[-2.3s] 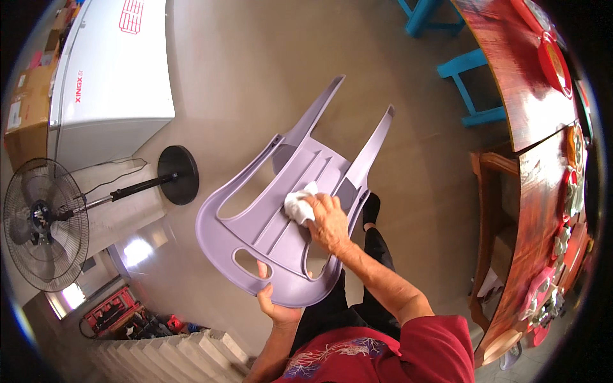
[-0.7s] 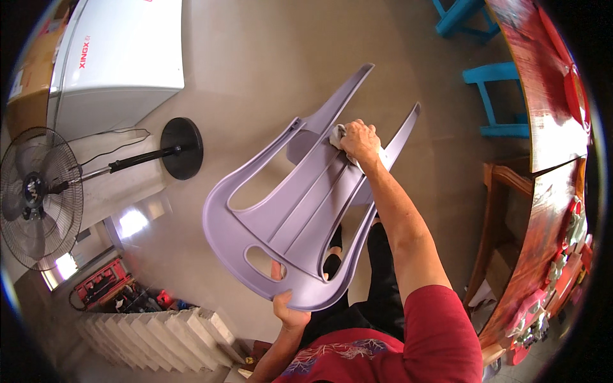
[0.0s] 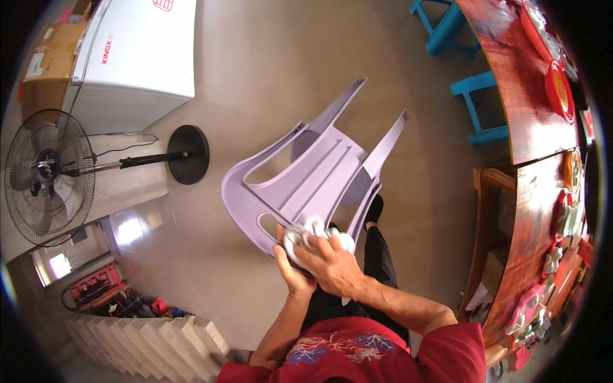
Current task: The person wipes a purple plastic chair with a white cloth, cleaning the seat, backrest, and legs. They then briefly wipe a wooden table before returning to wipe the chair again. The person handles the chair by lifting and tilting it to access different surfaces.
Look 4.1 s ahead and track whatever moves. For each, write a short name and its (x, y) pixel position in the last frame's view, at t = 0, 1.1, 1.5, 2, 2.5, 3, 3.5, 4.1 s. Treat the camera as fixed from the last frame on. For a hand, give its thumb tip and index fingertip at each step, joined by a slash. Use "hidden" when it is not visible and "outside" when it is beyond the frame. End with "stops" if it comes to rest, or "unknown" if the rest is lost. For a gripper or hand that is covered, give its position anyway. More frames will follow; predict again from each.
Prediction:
light purple plastic chair: (311, 182) (308, 186) (319, 176) (334, 178) (324, 184) (338, 172) (332, 179) (330, 180)
white cloth: (311, 238) (325, 173) (286, 208) (268, 158) (327, 260) (282, 182) (334, 179) (343, 168)
left hand: (273, 248)/(285, 225) (262, 230)/(248, 214) (270, 233)/(264, 218) (284, 237)/(287, 220) (264, 226)/(265, 215) (270, 217)/(268, 201) (277, 221)/(267, 209) (276, 227)/(266, 218)
right hand: (315, 268)/(298, 248) (329, 189)/(320, 171) (294, 231)/(279, 205) (277, 181)/(263, 161) (335, 283)/(325, 266) (289, 202)/(283, 179) (343, 195)/(338, 173) (348, 183)/(346, 162)

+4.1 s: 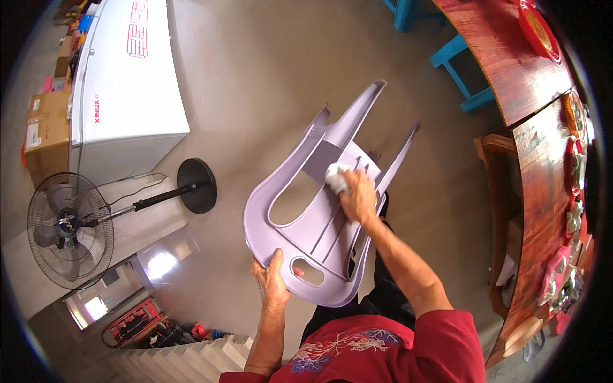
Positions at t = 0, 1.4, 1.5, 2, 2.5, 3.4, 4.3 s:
light purple plastic chair: (324, 196) (336, 206) (338, 205) (343, 186) (348, 182) stops
white cloth: (338, 178) (310, 192) (318, 180) (381, 131) (416, 139) (385, 157) (387, 161)
left hand: (280, 249)/(272, 241) (301, 273)/(288, 260) (300, 274)/(286, 261) (298, 274)/(284, 262) (293, 277)/(280, 264) (293, 278)/(278, 261) (292, 282)/(281, 268)
right hand: (346, 192)/(340, 172) (316, 197)/(313, 192) (329, 183)/(318, 175) (367, 125)/(368, 123) (409, 147)/(405, 143) (380, 173)/(378, 162) (388, 152)/(382, 155)

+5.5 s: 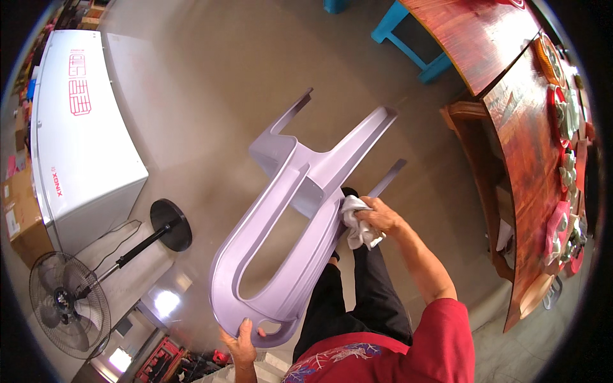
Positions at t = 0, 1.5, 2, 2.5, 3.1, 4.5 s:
light purple plastic chair: (297, 211) (309, 209) (312, 232) (315, 229) (330, 209) (308, 210)
white cloth: (358, 222) (260, 286) (292, 207) (310, 197) (347, 181) (363, 119)
left hand: (245, 319)/(231, 308) (270, 319)/(255, 307) (276, 336)/(276, 319) (272, 276)/(284, 263) (316, 280)/(319, 257) (300, 298)/(303, 278)
right hand: (357, 214)/(354, 208) (270, 309)/(250, 285) (301, 214)/(297, 193) (315, 194)/(320, 178) (349, 199)/(347, 181) (364, 123)/(359, 113)

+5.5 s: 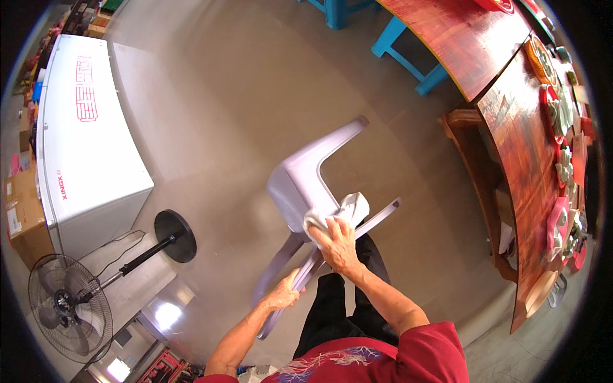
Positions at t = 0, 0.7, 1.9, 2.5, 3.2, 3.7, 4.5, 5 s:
light purple plastic chair: (306, 211) (306, 203) (394, 147) (406, 172) (424, 232) (393, 234) (491, 260) (491, 260)
white cloth: (337, 214) (341, 190) (360, 199) (383, 203) (375, 247) (393, 330) (469, 352) (446, 364)
left hand: (297, 296)/(304, 269) (293, 282)/(300, 260) (358, 214)/(352, 193) (374, 222)/(360, 195) (326, 287)/(355, 263) (300, 243)/(326, 229) (421, 289)/(419, 271) (489, 291)/(490, 279)
right hand: (325, 242)/(312, 228) (344, 188)/(350, 182) (366, 185)/(360, 187) (380, 198)/(371, 197) (377, 231)/(373, 228) (411, 328)/(405, 320) (472, 353)/(475, 346) (450, 364)/(449, 363)

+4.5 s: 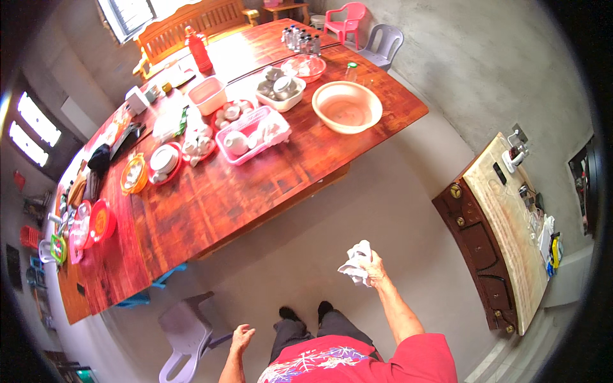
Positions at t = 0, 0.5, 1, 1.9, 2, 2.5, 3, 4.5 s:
white cloth: (357, 263) (400, 266) (429, 181) (401, 116) (404, 115) (384, 89) (398, 107) (377, 85)
small clear glass: (369, 82) (369, 82) (369, 82) (369, 82) (369, 82) (369, 82) (362, 86) (352, 88)
left hand: (251, 331)/(244, 327) (284, 251)/(280, 246) (369, 198)/(365, 196) (389, 122)/(382, 114) (387, 119)/(379, 112) (371, 108)/(358, 102) (357, 102)/(347, 105) (357, 97)/(352, 103)
right hand: (356, 262)/(357, 251) (401, 261)/(406, 255) (434, 175)/(431, 178) (401, 122)/(399, 110) (403, 118)/(400, 109) (385, 91)/(378, 86) (398, 109)/(391, 106) (378, 86)/(373, 86)

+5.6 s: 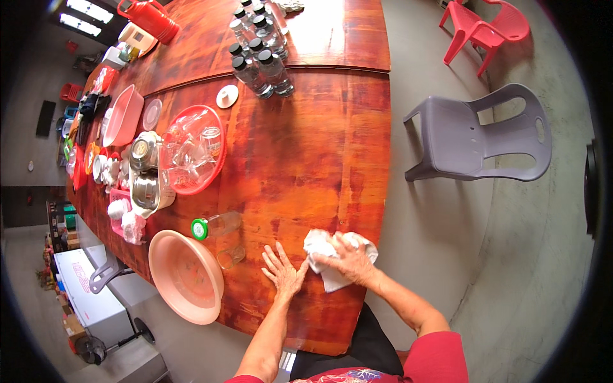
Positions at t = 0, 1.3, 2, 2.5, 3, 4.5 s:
white cloth: (335, 257) (337, 318) (503, 260) (557, 179) (538, 152) (538, 126)
purple plastic chair: (474, 137) (474, 137) (474, 137) (474, 137) (474, 137) (460, 147)
left hand: (311, 263)/(275, 244) (327, 298)/(303, 276) (363, 300)/(347, 290) (431, 257)/(419, 252) (523, 187)/(514, 179) (531, 172)/(521, 165)
right hand: (335, 258)/(317, 254) (336, 323)/(325, 319) (514, 261)/(516, 248) (567, 187)/(566, 179) (542, 145)/(546, 144) (542, 143)/(542, 127)

